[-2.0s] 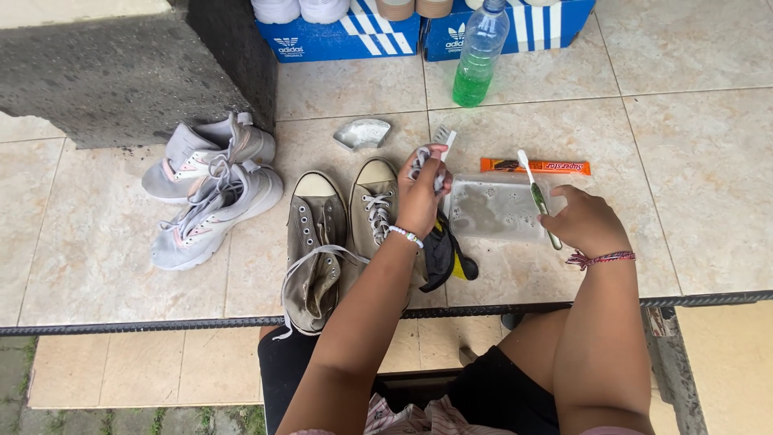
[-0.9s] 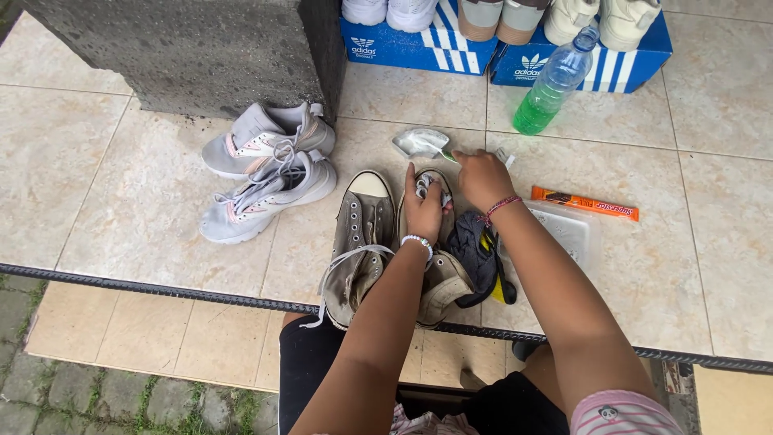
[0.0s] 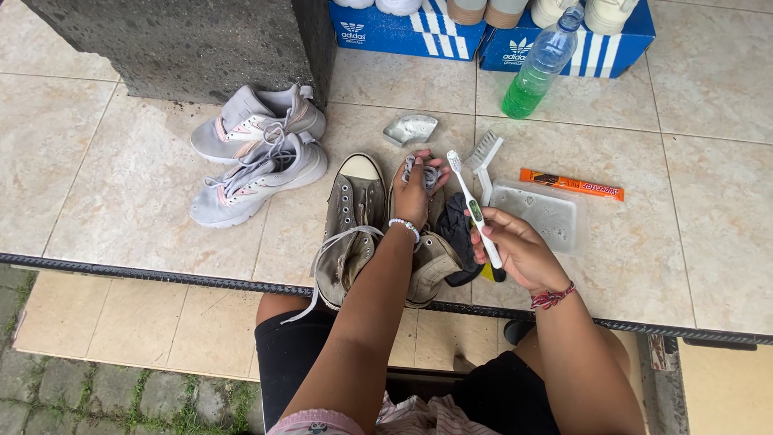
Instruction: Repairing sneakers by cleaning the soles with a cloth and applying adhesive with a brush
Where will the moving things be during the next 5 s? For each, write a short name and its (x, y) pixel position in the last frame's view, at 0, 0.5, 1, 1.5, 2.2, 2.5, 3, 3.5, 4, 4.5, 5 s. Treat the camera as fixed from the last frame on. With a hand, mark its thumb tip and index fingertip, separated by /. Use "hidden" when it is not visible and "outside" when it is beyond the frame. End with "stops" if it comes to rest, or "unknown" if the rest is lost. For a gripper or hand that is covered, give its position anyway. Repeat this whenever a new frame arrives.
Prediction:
white and green toothbrush: (475, 210) (473, 210) (472, 207) (470, 205) (479, 190) (471, 189) (474, 197) (455, 226) (471, 206) (456, 220) (466, 212)
bundled light grey shoelace: (424, 174) (435, 173) (434, 178) (431, 186) (442, 182) (440, 179) (429, 189) (426, 192) (435, 185) (428, 188) (439, 187)
left hand: (418, 159)/(429, 153) (433, 162)/(436, 149) (436, 171)/(442, 145) (439, 183)/(445, 163) (443, 183)/(452, 164) (438, 181)/(448, 165) (433, 176)/(458, 156) (431, 179)/(454, 163) (436, 179)/(455, 159) (426, 178)/(444, 160) (435, 183)/(452, 165)
right hand: (483, 231)/(467, 214) (484, 223)/(471, 197) (486, 226)/(471, 196) (482, 224)/(466, 207) (493, 209)/(478, 183) (485, 207)/(466, 189) (484, 210)/(467, 193) (464, 244)/(444, 209) (477, 226)/(462, 200) (466, 236)/(448, 226) (469, 228)/(448, 220)

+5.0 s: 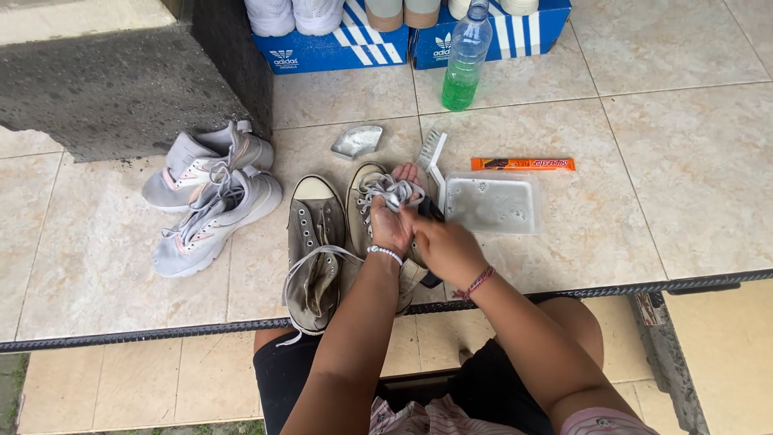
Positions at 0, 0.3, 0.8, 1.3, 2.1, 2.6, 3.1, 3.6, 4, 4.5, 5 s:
white and green toothbrush: (415, 216) (412, 214) (452, 217) (424, 194) (419, 201) (438, 197) (420, 221) (428, 206) (402, 228) (430, 194) (433, 206)
left hand: (390, 190)/(403, 169) (383, 182)/(402, 165) (371, 201)/(378, 168) (385, 181)/(395, 171) (381, 184)/(392, 172) (389, 181)/(407, 166) (386, 181)/(401, 164) (388, 185)/(402, 166) (386, 178)/(392, 165) (391, 180)/(397, 168) (389, 180)/(400, 170)
right hand: (420, 231)/(401, 226) (415, 232)/(401, 229) (463, 223)/(440, 205) (437, 212)/(418, 190) (428, 214)/(411, 201) (452, 211)/(431, 196) (431, 238)/(414, 226) (437, 214)/(423, 196) (414, 241)/(389, 231) (441, 207)/(425, 183) (441, 219)/(423, 203)

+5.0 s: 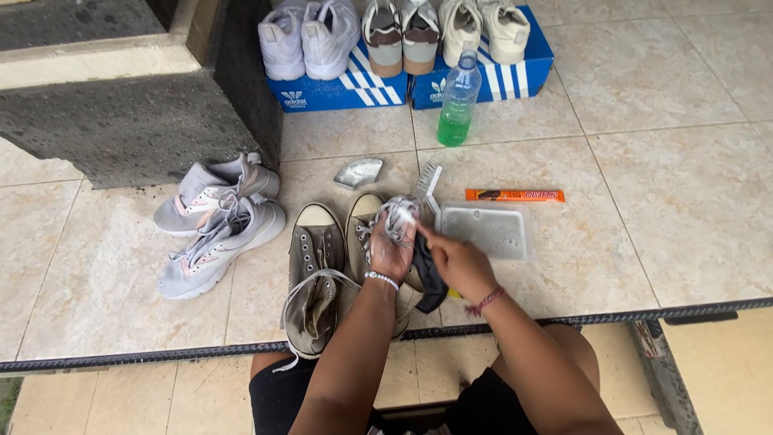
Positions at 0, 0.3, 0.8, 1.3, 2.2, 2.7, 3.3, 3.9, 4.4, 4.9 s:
white and green toothbrush: (426, 234) (417, 238) (452, 240) (444, 220) (422, 233) (430, 224) (437, 222) (431, 225) (416, 248) (423, 235)
bundled light grey shoelace: (399, 217) (385, 224) (392, 218) (407, 218) (389, 217) (396, 212) (403, 219) (400, 219) (384, 234) (395, 220)
left hand: (387, 211)/(398, 201) (389, 212)/(395, 197) (381, 220)/(380, 194) (418, 229)/(405, 195) (376, 210)/(388, 193) (384, 210)/(398, 198) (375, 208)/(400, 187) (384, 211)/(400, 201) (379, 230)/(388, 223) (385, 217)/(399, 204)
right hand: (433, 247)/(417, 232) (424, 256)/(412, 246) (460, 246)/(440, 230) (449, 231)/(434, 207) (432, 245)/(414, 230) (436, 230)/(424, 217) (447, 233)/(432, 209) (436, 230)/(422, 220) (417, 261)/(407, 255) (421, 246)/(406, 236)

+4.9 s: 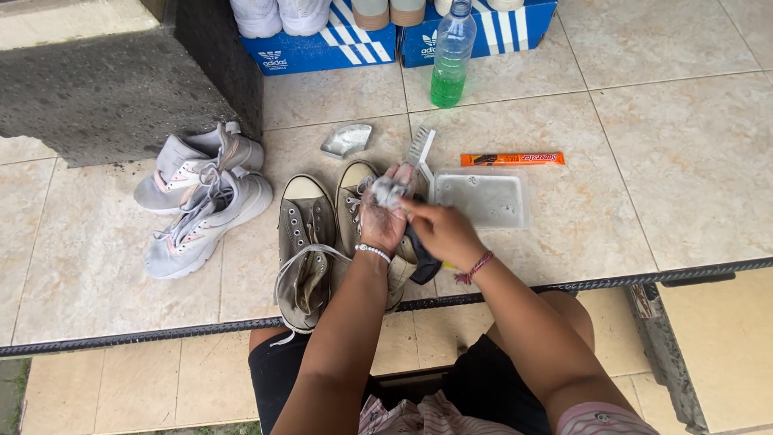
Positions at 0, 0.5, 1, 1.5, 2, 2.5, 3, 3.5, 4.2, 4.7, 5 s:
white and green toothbrush: (415, 208) (419, 211) (436, 210) (448, 204) (450, 205) (451, 214) (460, 186) (425, 199) (423, 204) (410, 209) (408, 202)
bundled light grey shoelace: (388, 192) (387, 199) (387, 196) (384, 198) (388, 199) (391, 205) (396, 200) (419, 222) (391, 203) (389, 200) (389, 193)
left hand: (378, 189)/(392, 175) (373, 186)/(397, 170) (409, 188)/(398, 165) (390, 179)/(398, 176) (384, 179)/(388, 173) (382, 180)/(388, 176) (372, 176)/(384, 180) (440, 254)/(430, 249) (383, 181)/(388, 162) (377, 187)/(388, 172) (374, 183)/(386, 168)
right hand: (413, 220)/(399, 209) (421, 220)/(408, 208) (436, 217)/(417, 192) (455, 215)/(440, 194) (453, 213)/(440, 195) (464, 226)/(449, 213) (469, 195)/(452, 179) (410, 225)/(403, 196) (434, 216)/(417, 192) (417, 215)/(403, 203) (418, 210)/(404, 203)

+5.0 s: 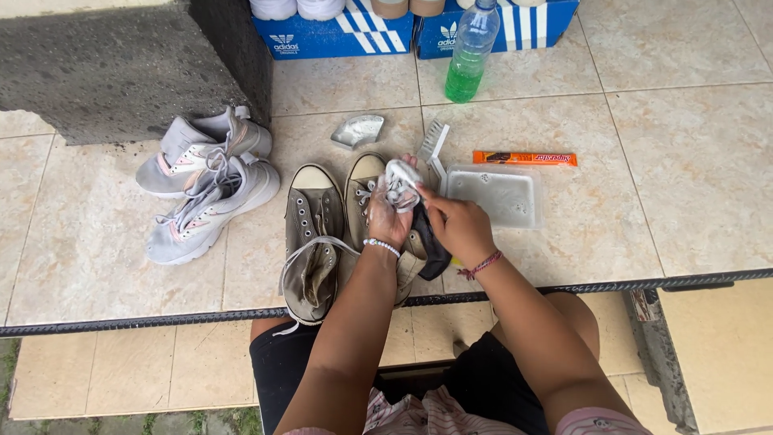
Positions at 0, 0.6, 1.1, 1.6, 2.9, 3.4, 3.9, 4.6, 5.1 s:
white and green toothbrush: (426, 195) (435, 195) (433, 204) (415, 210) (416, 206) (448, 188) (417, 210) (413, 206) (407, 212)
bundled light grey shoelace: (401, 184) (400, 181) (399, 188) (398, 179) (411, 187) (418, 200) (396, 190) stops
left hand: (387, 172)/(400, 158) (381, 175)/(396, 157) (377, 178)/(400, 157) (386, 171)/(404, 162) (425, 174)/(417, 157) (409, 173)/(419, 169) (378, 170)/(387, 156) (383, 175)/(396, 171) (380, 176)/(393, 172)
right hand: (436, 204)/(421, 195) (438, 202)/(424, 188) (439, 208)/(424, 192) (417, 226)/(407, 228) (423, 224)/(415, 196) (436, 196)/(437, 173) (424, 223)/(413, 195) (419, 218)/(405, 195) (420, 221)/(401, 211)

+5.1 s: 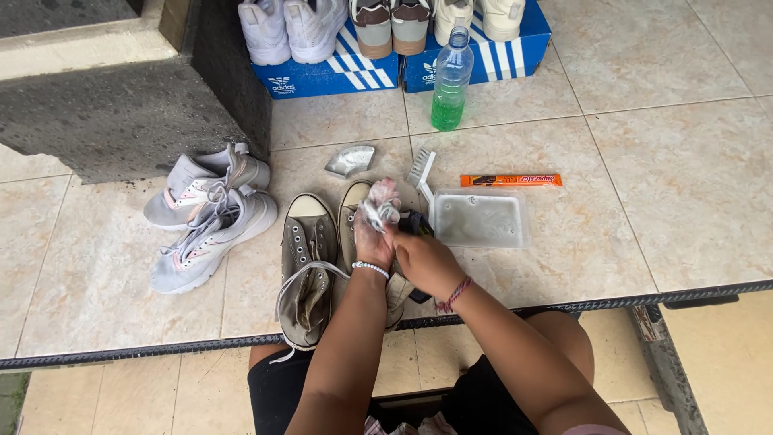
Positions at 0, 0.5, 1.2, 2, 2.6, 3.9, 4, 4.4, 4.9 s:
white and green toothbrush: (391, 236) (393, 250) (400, 225) (392, 247) (402, 254) stops
bundled light grey shoelace: (380, 214) (382, 213) (386, 204) (336, 216) (468, 192) (490, 218) (488, 217) (487, 206) hidden
left hand: (367, 202)/(380, 198) (368, 200)/(381, 183) (373, 198)/(388, 176) (355, 206)/(358, 199) (485, 192)/(481, 206) (474, 222)/(471, 227) (471, 221)/(469, 226) (474, 225)/(482, 203) (466, 228)/(461, 230)
right hand: (401, 244)/(383, 235) (405, 263)/(391, 249) (405, 239)/(396, 223) (405, 256)/(401, 237) (448, 220)/(449, 207) (498, 227)/(492, 209) (488, 230)/(485, 207) (502, 207)/(498, 197) (478, 231)/(475, 215)

